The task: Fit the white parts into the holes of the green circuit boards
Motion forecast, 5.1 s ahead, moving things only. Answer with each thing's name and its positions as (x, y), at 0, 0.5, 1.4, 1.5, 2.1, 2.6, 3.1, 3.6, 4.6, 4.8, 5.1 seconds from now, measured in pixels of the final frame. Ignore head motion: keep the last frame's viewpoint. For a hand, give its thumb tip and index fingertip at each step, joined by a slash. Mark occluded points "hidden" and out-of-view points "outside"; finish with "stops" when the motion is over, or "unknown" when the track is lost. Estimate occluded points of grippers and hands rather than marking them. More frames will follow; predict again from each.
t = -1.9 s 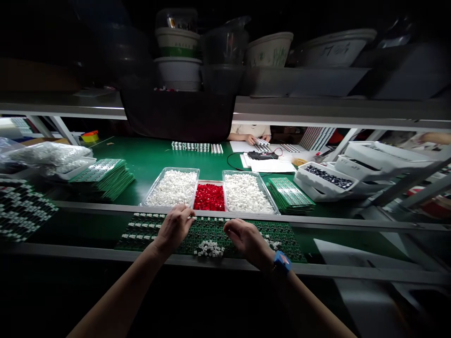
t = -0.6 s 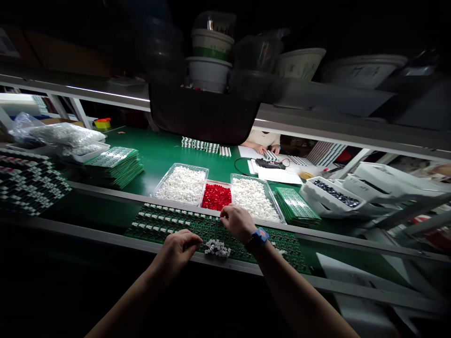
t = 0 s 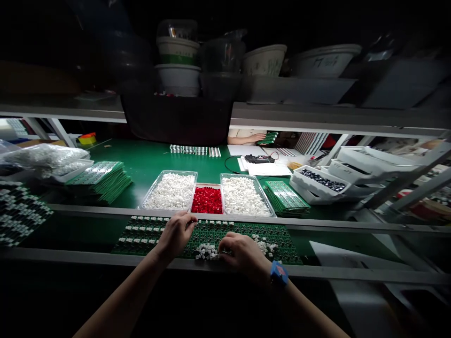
small white connector: (219, 252) (227, 241) (220, 234) (213, 227) (202, 221) (203, 221) (204, 220) (205, 221) hidden hidden hidden
small white connector: hidden hidden hidden (204, 247) (189, 242) (191, 246) (189, 247) (191, 247) (195, 248) (191, 252) (183, 232)
left hand: (194, 222)/(198, 224) (196, 217)/(199, 220) (203, 241)/(206, 241) (202, 246)/(205, 247) (186, 243)/(189, 246) (189, 246)/(191, 248) (187, 249)/(189, 251) (187, 249)/(191, 248) (191, 249)/(197, 247) (188, 254)/(192, 251) (184, 236)/(185, 234)
right hand: (224, 255)/(219, 254) (234, 245)/(226, 243) (222, 235)/(219, 236) (215, 229)/(213, 229) (205, 219)/(204, 222) (205, 219)/(204, 221) (205, 219)/(205, 221) (209, 226)/(208, 224) (230, 256)/(226, 257) (234, 255)/(226, 253) (228, 253)/(225, 258)

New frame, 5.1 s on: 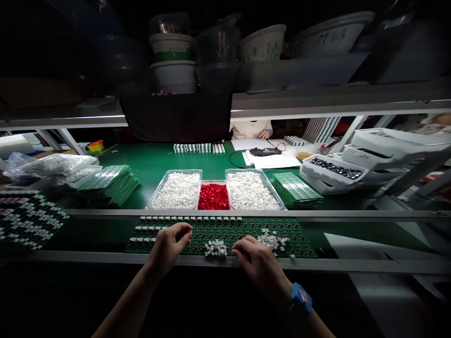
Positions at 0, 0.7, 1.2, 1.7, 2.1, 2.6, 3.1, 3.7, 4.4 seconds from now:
small white connector: (233, 250) (236, 245) (242, 235) (242, 225) (240, 226) hidden hidden hidden hidden
small white connector: hidden hidden (208, 243) (203, 243) (200, 251) (198, 244) (197, 232) (200, 223) (200, 221)
small white connector: hidden hidden hidden hidden hidden (226, 247) (237, 244) (242, 239) (240, 239)
left hand: (192, 233)/(193, 231) (192, 226)/(195, 228) (205, 243)/(209, 245) (202, 244)/(204, 246) (196, 255)/(200, 254) (196, 247)/(199, 245) (196, 236)/(198, 234) (198, 226)/(202, 228) (198, 224)/(201, 230)
right hand: (237, 249)/(234, 254) (243, 248)/(234, 248) (248, 240)/(242, 239) (247, 227)/(242, 227) (246, 230)/(240, 229) (229, 248)/(226, 248) (242, 246)/(239, 243) (249, 243)/(241, 243) (247, 244)/(239, 244)

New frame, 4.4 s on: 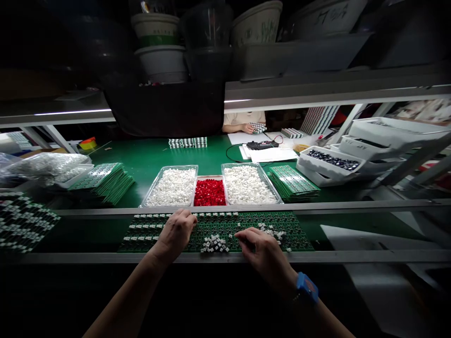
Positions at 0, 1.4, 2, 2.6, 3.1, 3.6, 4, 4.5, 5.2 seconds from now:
small white connector: (235, 236) (230, 222) hidden hidden hidden hidden hidden hidden hidden
small white connector: hidden (192, 233) (201, 222) hidden hidden hidden hidden hidden hidden
small white connector: hidden hidden (231, 233) (235, 233) (224, 222) (222, 223) hidden hidden hidden
small white connector: hidden hidden hidden (204, 238) (198, 246) (193, 250) (197, 236) (209, 220) hidden
small white connector: hidden hidden hidden hidden hidden hidden (225, 250) (232, 244) (228, 234)
left hand: (193, 222)/(196, 227) (187, 238)/(195, 235) (200, 224)/(203, 226) (203, 237)/(203, 240) (195, 248)/(198, 249) (188, 252)/(195, 250) (197, 238)/(199, 238) (208, 222)/(211, 226) (212, 237)/(215, 239)
right hand: (242, 240)/(235, 240) (233, 224)/(231, 225) (235, 236)/(232, 238) (240, 236)/(235, 237) (228, 225)/(224, 226) (225, 224)/(223, 226) (227, 251)/(230, 247) (237, 250)/(235, 250) (234, 238)/(228, 237)

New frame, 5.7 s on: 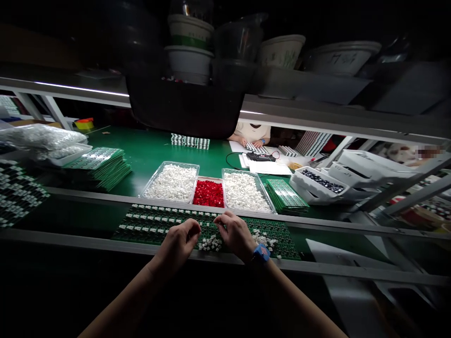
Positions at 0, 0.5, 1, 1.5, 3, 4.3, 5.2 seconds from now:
small white connector: (199, 232) (193, 245) (192, 254) (190, 243) hidden hidden hidden
small white connector: hidden hidden hidden (227, 238) (238, 226) (233, 223) hidden
small white connector: hidden hidden hidden hidden (204, 246) (190, 241) (191, 233)
left hand: (198, 232)/(202, 234) (185, 248)/(194, 247) (187, 256)/(194, 257) (185, 245)/(191, 243) (200, 245)/(203, 247) (185, 243)/(190, 241) (191, 237)/(193, 233)
right hand: (219, 224)/(215, 224) (216, 223)/(213, 224) (216, 226)/(212, 225) (237, 242)/(227, 238) (241, 228)/(237, 229) (235, 224)/(232, 225) (219, 238)/(217, 242)

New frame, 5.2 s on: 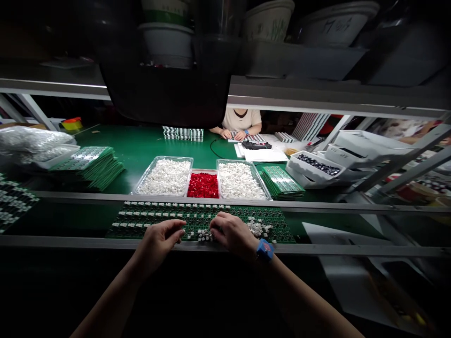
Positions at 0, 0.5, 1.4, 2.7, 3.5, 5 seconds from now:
small white connector: (185, 226) (184, 215) (186, 213) hidden hidden hidden
small white connector: (211, 230) (214, 224) (224, 223) (218, 217) hidden hidden
small white connector: hidden hidden hidden (188, 228) (194, 211) (193, 214)
left hand: (184, 230)/(187, 226) (184, 214)/(186, 215) (185, 213)/(187, 215) (188, 230)/(189, 229) (192, 212)/(195, 215) (193, 215)/(196, 215)
right hand: (214, 229)/(212, 233) (218, 229)/(213, 228) (227, 226)/(223, 226) (221, 221)/(218, 220) (225, 230)/(221, 233) (221, 231)/(216, 232)

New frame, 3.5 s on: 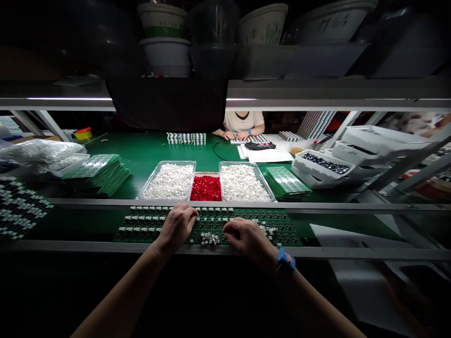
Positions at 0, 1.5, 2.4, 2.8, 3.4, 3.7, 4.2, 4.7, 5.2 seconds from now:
small white connector: (224, 231) (221, 231) (216, 216) stops
left hand: (195, 216)/(198, 219) (196, 218)/(199, 218) (184, 248)/(192, 245) (185, 246)/(190, 244) (190, 245)/(193, 245) (191, 244)/(195, 244) (190, 246)/(194, 246) stops
right hand: (228, 233)/(224, 235) (224, 234)/(219, 235) (218, 216)/(217, 218) stops

